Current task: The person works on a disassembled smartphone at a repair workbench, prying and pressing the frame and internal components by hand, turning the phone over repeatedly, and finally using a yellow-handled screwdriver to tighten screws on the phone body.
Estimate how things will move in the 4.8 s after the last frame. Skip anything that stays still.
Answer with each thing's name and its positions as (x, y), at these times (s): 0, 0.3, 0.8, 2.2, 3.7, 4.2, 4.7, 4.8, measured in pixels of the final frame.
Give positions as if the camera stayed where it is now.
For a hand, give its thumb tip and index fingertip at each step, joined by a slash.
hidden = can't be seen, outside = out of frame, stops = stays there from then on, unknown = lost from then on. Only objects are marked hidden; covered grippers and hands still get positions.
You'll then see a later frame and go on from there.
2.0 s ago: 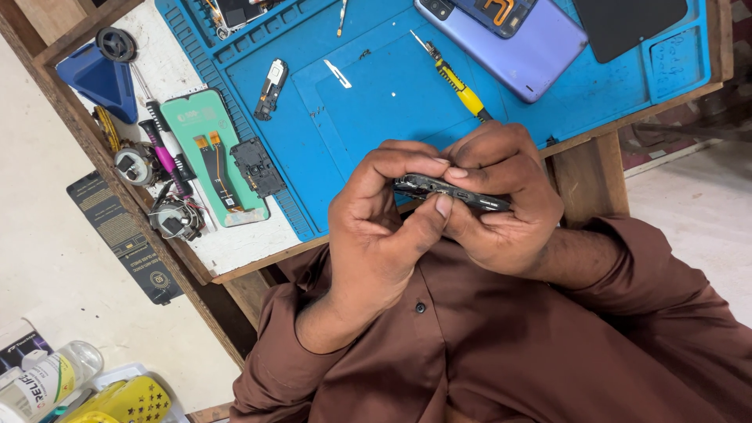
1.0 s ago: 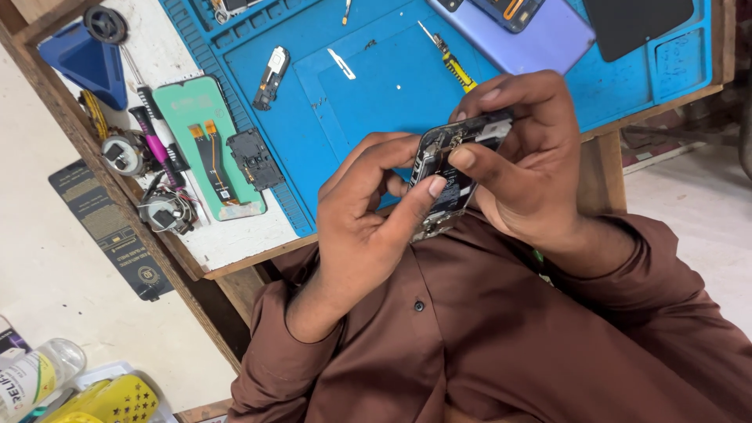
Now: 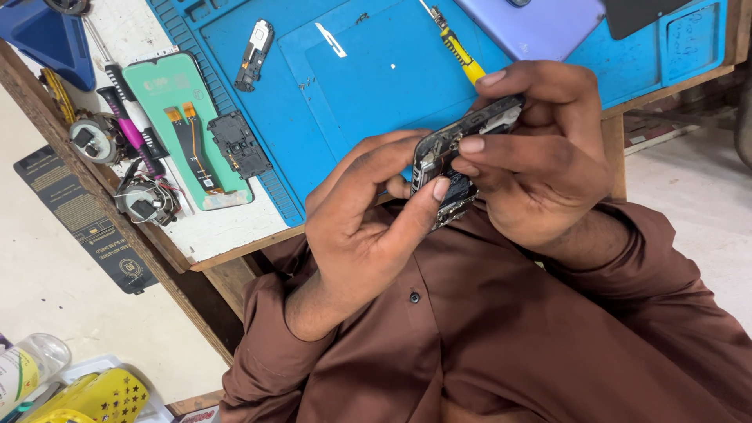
disassembled black smartphone: (461, 159) (461, 165) (468, 170) (475, 172) (472, 181) (470, 199) stops
left hand: (442, 180)/(425, 152) (442, 186)/(428, 156) (450, 196)/(435, 160) (464, 201)/(447, 170) (463, 205)/(448, 181) (463, 220)/(445, 201) stops
right hand: (451, 163)/(468, 144) (452, 173)/(471, 155) (465, 170)/(482, 160) (494, 160)/(497, 156) (482, 167)/(493, 165) (490, 223)/(482, 185) (484, 234)/(473, 200) (495, 237)/(481, 203)

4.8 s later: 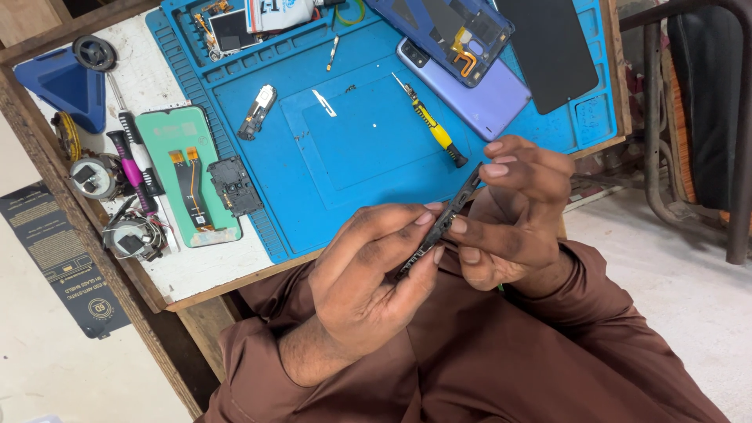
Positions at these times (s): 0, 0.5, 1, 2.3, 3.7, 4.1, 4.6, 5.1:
disassembled black smartphone: (443, 221) (445, 222) (450, 221) (454, 231) (452, 202) (448, 204) (450, 198) (450, 198)
left hand: (437, 242)/(424, 223) (442, 243)/(429, 222) (447, 240)/(435, 222) (436, 246)/(443, 218) (430, 222)/(425, 193) (430, 221)/(422, 191) (431, 219)/(425, 192) (434, 218)/(429, 193)
right hand: (463, 251)/(451, 224) (462, 247)/(451, 226) (468, 245)/(457, 225) (467, 256)/(463, 244) (470, 196)/(460, 167) (462, 198)/(458, 172) (461, 196)/(461, 181) (463, 193)/(462, 178)

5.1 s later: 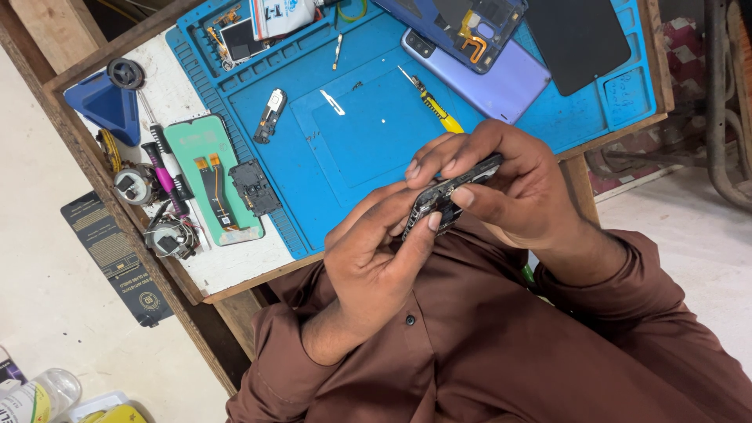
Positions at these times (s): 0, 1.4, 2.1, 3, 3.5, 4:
disassembled black smartphone: (448, 196) (442, 216) (450, 207) (447, 212) (448, 218) (451, 211)
left hand: (434, 216)/(427, 192) (437, 225)/(429, 197) (440, 223)/(432, 196) (444, 225)/(437, 196) (452, 226)/(442, 211) (450, 225)/(440, 209)
right hand: (459, 192)/(457, 176) (464, 197)/(471, 171) (462, 198)/(480, 177) (457, 202)/(479, 191) (456, 202)/(481, 201) (451, 203)/(474, 210)

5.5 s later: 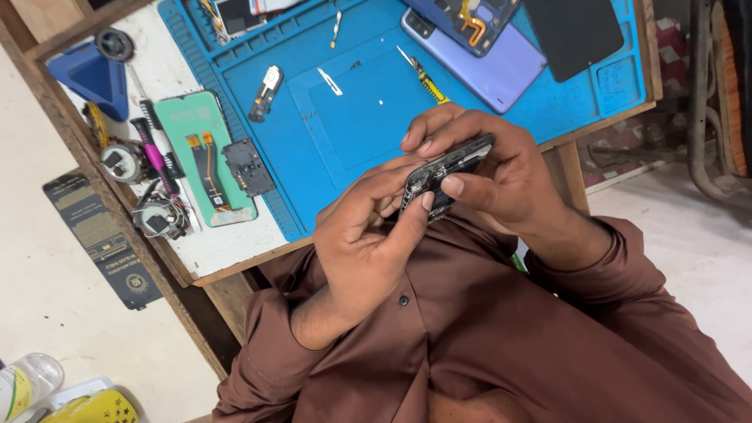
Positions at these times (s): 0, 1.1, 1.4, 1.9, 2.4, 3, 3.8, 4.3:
disassembled black smartphone: (444, 176) (442, 177) (444, 177) (448, 178) (452, 180) (436, 180) (420, 200) (430, 195)
left hand: (428, 197)/(420, 169) (429, 194)/(425, 169) (431, 195)/(426, 170) (438, 194)/(434, 172) (442, 195)/(436, 176) (417, 195)/(413, 164) (396, 200)/(379, 171) (417, 208)/(390, 170)
right hand: (447, 186)/(433, 157) (448, 183)/(446, 166) (452, 185)/(447, 166) (455, 188)/(450, 164) (458, 188)/(451, 167) (470, 182)/(431, 128) (455, 163)/(415, 147) (455, 142)/(405, 141)

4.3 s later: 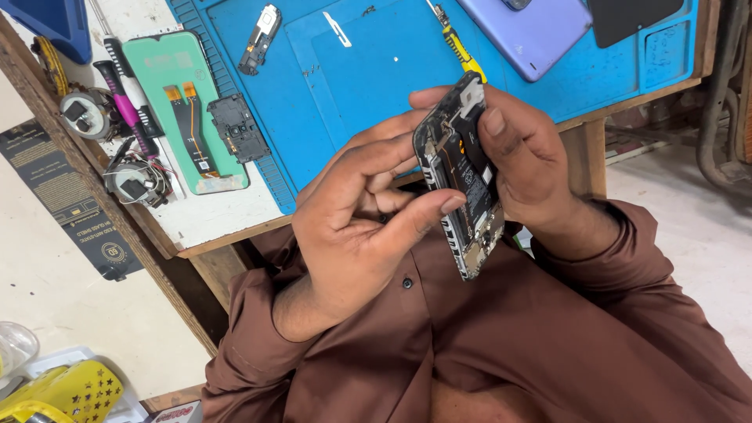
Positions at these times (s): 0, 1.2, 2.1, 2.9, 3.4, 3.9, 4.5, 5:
disassembled black smartphone: (461, 176) (436, 141) (349, 142) (365, 105) (366, 106) (371, 99) (365, 107) (363, 110)
yellow-handled screwdriver: (463, 56) (463, 56) (463, 56) (556, 94) (552, 109) (498, 117) (500, 111) (500, 111)
left hand: (446, 190)/(419, 144) (406, 139)/(402, 101) (324, 110)/(332, 88) (368, 96)/(361, 67) (371, 91)/(364, 67) (409, 130)/(377, 67) (405, 141)/(376, 71) (404, 142)/(377, 76)
right hand: (499, 114)/(431, 109) (475, 95)/(446, 103) (465, 59)/(478, 26) (558, 69)/(559, 72) (527, 108)/(529, 76) (467, 96)/(463, 82) (469, 89)/(466, 85) (469, 89)/(466, 88)

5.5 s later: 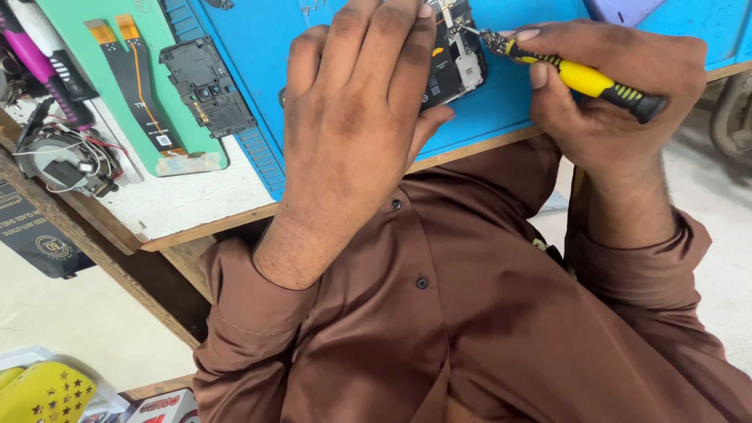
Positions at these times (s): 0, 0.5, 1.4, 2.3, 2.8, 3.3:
yellow-handled screwdriver: (573, 75) (585, 70) (578, 76) (561, 93) (518, 131) (557, 106)
right hand: (548, 51)/(544, 53) (550, 49)/(546, 53) (544, 54)/(527, 53) (532, 71)/(521, 60) (501, 92)/(490, 78) (528, 74)/(523, 66)

